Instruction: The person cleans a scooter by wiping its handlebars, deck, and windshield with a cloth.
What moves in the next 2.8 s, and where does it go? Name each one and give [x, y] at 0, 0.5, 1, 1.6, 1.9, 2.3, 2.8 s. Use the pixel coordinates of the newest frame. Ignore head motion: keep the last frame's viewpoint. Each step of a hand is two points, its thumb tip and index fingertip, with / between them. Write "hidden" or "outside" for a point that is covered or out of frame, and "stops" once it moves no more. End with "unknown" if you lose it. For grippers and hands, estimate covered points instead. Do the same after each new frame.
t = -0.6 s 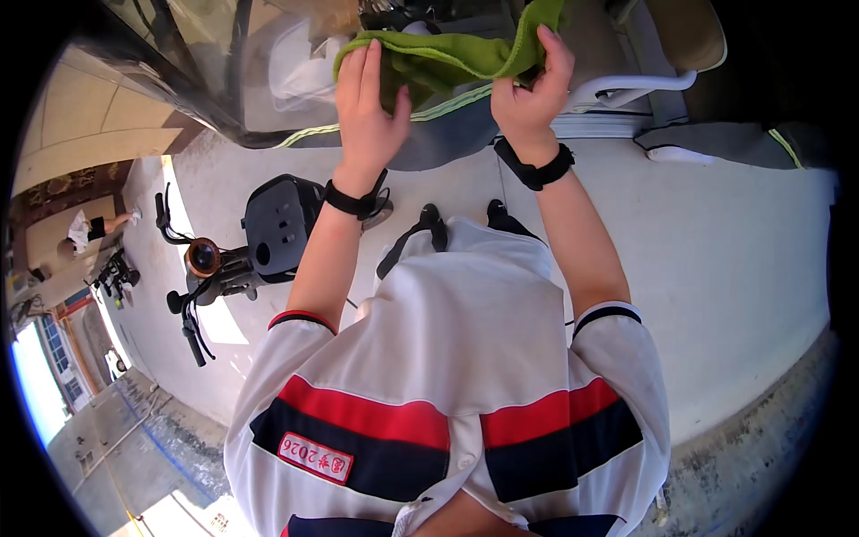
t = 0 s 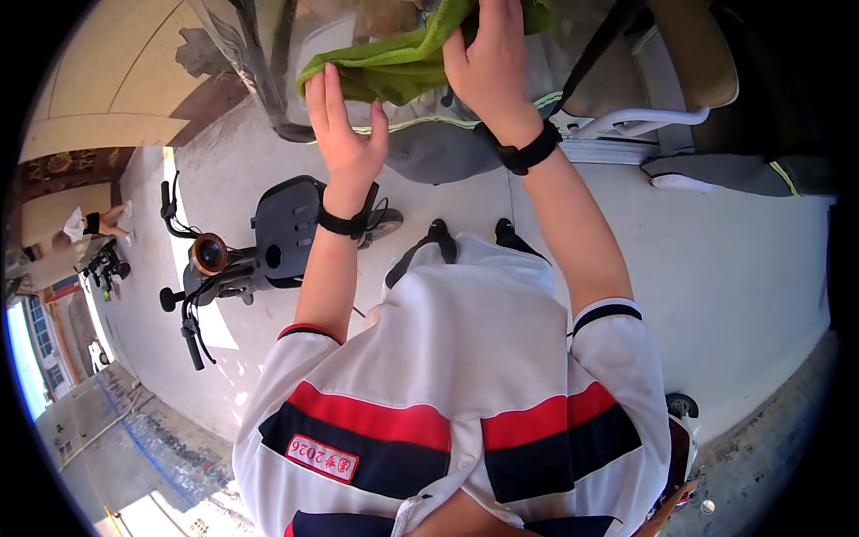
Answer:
green cleaning cloth: [409, 59] [335, 78] [277, 66] [319, 118] [323, 107] [350, 63] [406, 51]
left hand: [375, 104]/[332, 66] [309, 106]/[258, 82] [285, 86]/[249, 60] [297, 138]/[270, 114] [308, 132]/[267, 115] [336, 101]/[289, 79] [368, 71]/[339, 33]
right hand: [460, 26]/outside [386, 61]/[391, 6] [280, 47]/outside [337, 132]/[325, 98] [357, 103]/[356, 60] [403, 48]/outside [464, 41]/[501, 1]

